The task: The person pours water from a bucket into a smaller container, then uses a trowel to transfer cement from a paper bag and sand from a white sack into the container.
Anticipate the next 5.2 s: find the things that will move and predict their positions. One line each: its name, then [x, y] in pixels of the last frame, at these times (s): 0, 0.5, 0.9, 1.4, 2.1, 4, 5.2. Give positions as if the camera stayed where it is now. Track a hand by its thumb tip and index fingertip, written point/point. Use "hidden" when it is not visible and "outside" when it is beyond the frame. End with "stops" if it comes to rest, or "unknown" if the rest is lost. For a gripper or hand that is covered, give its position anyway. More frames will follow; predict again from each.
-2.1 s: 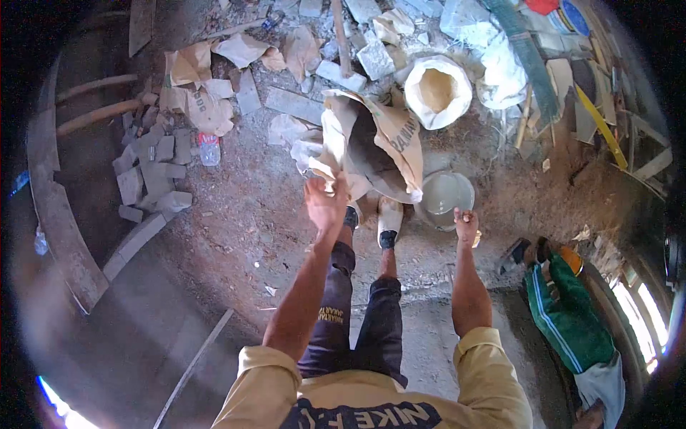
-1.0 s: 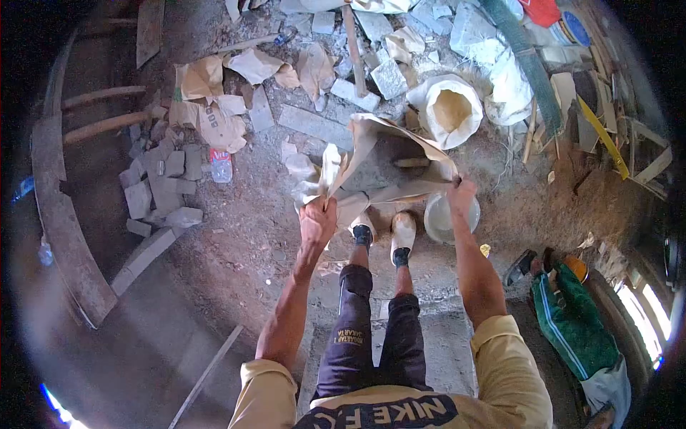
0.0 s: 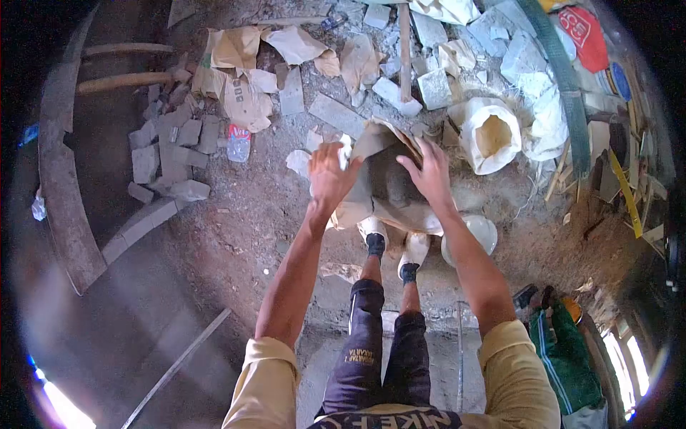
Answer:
brown paper cement bag: [384, 180] [385, 176] [388, 182] [392, 187] [406, 190] [388, 188] [390, 190]
wooden-handled trowel: [432, 180] [432, 180] [432, 180] [432, 180] [432, 180] [432, 180] [412, 182]
left hand: [357, 160]/[342, 146] [374, 126]/[373, 127] [359, 129]/[360, 128] [341, 131]/[337, 134] [337, 130]/[333, 135] [423, 244]/[421, 245] [407, 232]/[404, 231]
right hand: [401, 160]/[419, 139] [393, 123]/[391, 117] [438, 132]/[441, 132] [482, 165]/[480, 163] [524, 236]/[517, 236] [458, 193]/[468, 183] [428, 194]/[425, 182]

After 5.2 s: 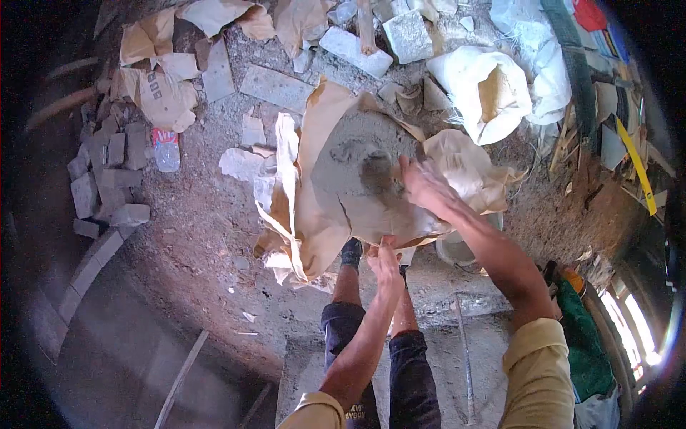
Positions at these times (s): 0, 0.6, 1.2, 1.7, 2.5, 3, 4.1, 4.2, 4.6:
brown paper cement bag: [359, 180] [364, 185] [356, 182] [318, 182] [306, 188] [325, 186] [293, 186] stops
wooden-handled trowel: [394, 169] [401, 136] [400, 133] [377, 148] [373, 141] [381, 153] [359, 158] [355, 162] [348, 171]
left hand: [390, 237]/[385, 235] [356, 229]/[343, 234] [313, 222]/[300, 213] [262, 208]/[248, 201] [325, 225]/[305, 218] [326, 236]/[323, 247] [313, 233]/[310, 230] stops
right hand: [415, 180]/[410, 164] [427, 163]/[421, 133] [439, 164]/[447, 157] [405, 189]/[413, 175] [388, 165]/[390, 142] [466, 255]/[466, 253] [363, 171]/[365, 157] [359, 175]/[360, 159] [352, 182]/[353, 167]

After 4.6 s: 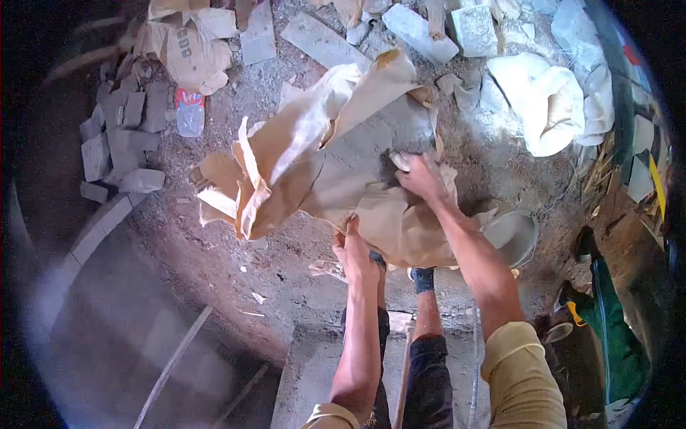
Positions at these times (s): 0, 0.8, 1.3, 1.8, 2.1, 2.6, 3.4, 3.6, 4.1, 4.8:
brown paper cement bag: [338, 166] [342, 165] [396, 184] [406, 188] [400, 185] [399, 186] [380, 178] [367, 170] [348, 162] [341, 171]
wooden-handled trowel: [397, 159] [389, 158] [473, 228] [497, 262] [498, 257] [504, 258] [498, 268] [505, 272] [433, 151] [426, 173]
left hand: [357, 218]/[354, 214] [342, 216]/[315, 224] [371, 216]/[343, 217] [388, 221]/[354, 219] [372, 217]/[355, 212] [374, 218]/[357, 215] [359, 217]/[335, 214] [355, 220]/[332, 214] [375, 233]/[365, 231] [377, 241]/[369, 236]
right hand: [400, 172]/[402, 155] [423, 200]/[421, 180] [482, 276]/[489, 259] [487, 296]/[487, 294] [490, 288]/[488, 292] [495, 289]/[493, 293] [501, 295]/[496, 295] [500, 305]/[500, 304] [446, 175]/[454, 163] [430, 184]/[435, 176]

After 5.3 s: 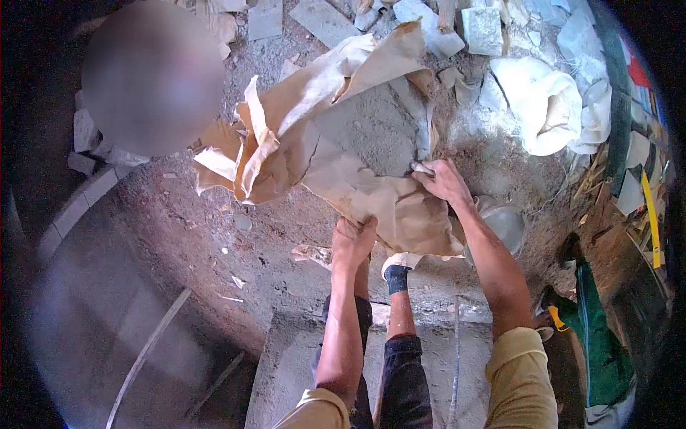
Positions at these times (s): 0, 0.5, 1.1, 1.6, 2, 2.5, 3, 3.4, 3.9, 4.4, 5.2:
brown paper cement bag: [341, 145] [340, 145] [363, 151] [375, 160] [366, 161] [370, 159] [369, 154] [348, 148] [332, 149] [326, 151] [332, 147]
wooden-handled trowel: [418, 165] [388, 155] [455, 211] [494, 264] [489, 255] [490, 255] [503, 262] [510, 249] [402, 121] [387, 144] [377, 154]
left hand: [372, 219]/[363, 215] [328, 190]/[311, 195] [339, 184]/[324, 186] [348, 185]/[330, 186] [340, 202]/[332, 177] [348, 200]/[335, 181] [351, 192]/[316, 188] [323, 193]/[310, 190] [326, 194]/[324, 202] [329, 192]/[329, 201] [328, 191]/[315, 196]
right hand: [417, 175]/[421, 170] [417, 181]/[421, 171] [474, 250]/[482, 236] [491, 292]/[489, 298] [488, 282]/[485, 288] [490, 284]/[488, 287] [498, 296]/[505, 295] [501, 290]/[509, 281] [407, 133]/[407, 122] [386, 152]/[391, 143] [388, 170]/[392, 155]

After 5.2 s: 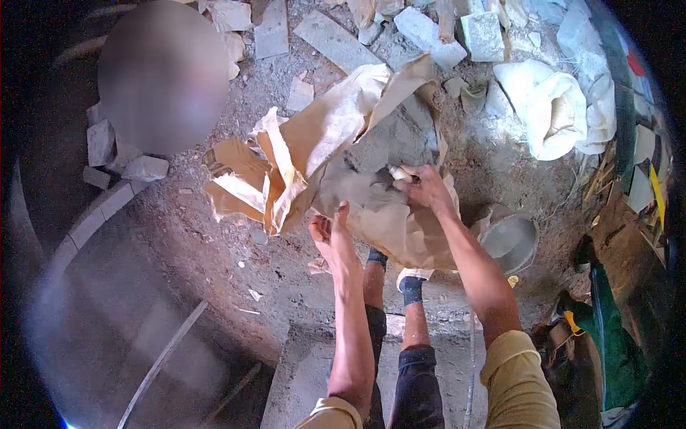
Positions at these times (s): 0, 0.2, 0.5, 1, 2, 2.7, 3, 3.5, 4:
brown paper cement bag: [343, 163] [346, 163] [357, 165] [378, 170] stops
wooden-handled trowel: [388, 168] [386, 165] [417, 180] [496, 252] [500, 263] [500, 261] [498, 263] [505, 263] [503, 275]
left hand: [341, 207]/[328, 212] [336, 210]/[312, 215] [340, 214]/[310, 218] [360, 204]/[341, 203] [378, 207]/[328, 210] [395, 206]/[331, 210] [468, 220]/[425, 203] [506, 283]/[507, 263] [499, 287]/[493, 269]
right hand: [399, 184]/[402, 169] [416, 194]/[418, 177] [448, 221]/[454, 203] [495, 296]/[499, 285] [496, 290]/[490, 292] [499, 288]/[493, 288] [498, 291]/[492, 290] [504, 292]/[499, 292] [505, 304]/[499, 307]

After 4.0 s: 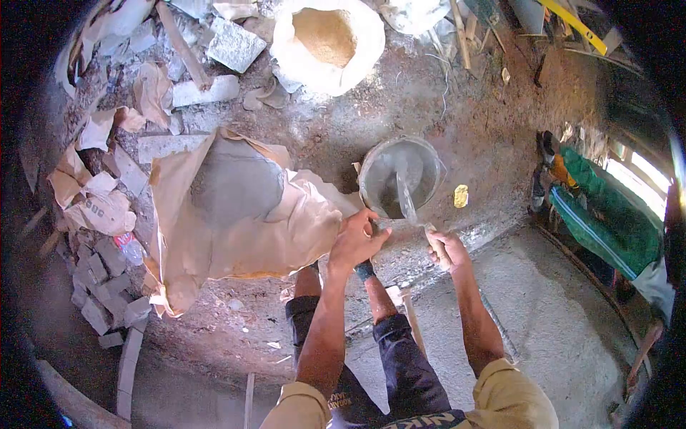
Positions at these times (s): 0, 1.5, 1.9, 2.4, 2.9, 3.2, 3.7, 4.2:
wooden-handled trowel: [409, 209] [337, 45] [328, 51] [334, 55] [333, 48] [338, 55] [392, 123] [413, 193]
left hand: [388, 232]/[375, 219] [326, 180]/[318, 178] [334, 183]/[324, 179] [333, 185]/[323, 182] [338, 185]/[326, 183] [341, 184]/[329, 183] [318, 178]/[319, 179] [305, 149]/[307, 163]
right hand: [432, 232]/[430, 238] [338, 69]/[344, 63] [325, 67]/[333, 67] [333, 67]/[336, 68] [350, 75]/[351, 77] [359, 88]/[358, 86] [414, 170]/[411, 161] [427, 230]/[424, 232]

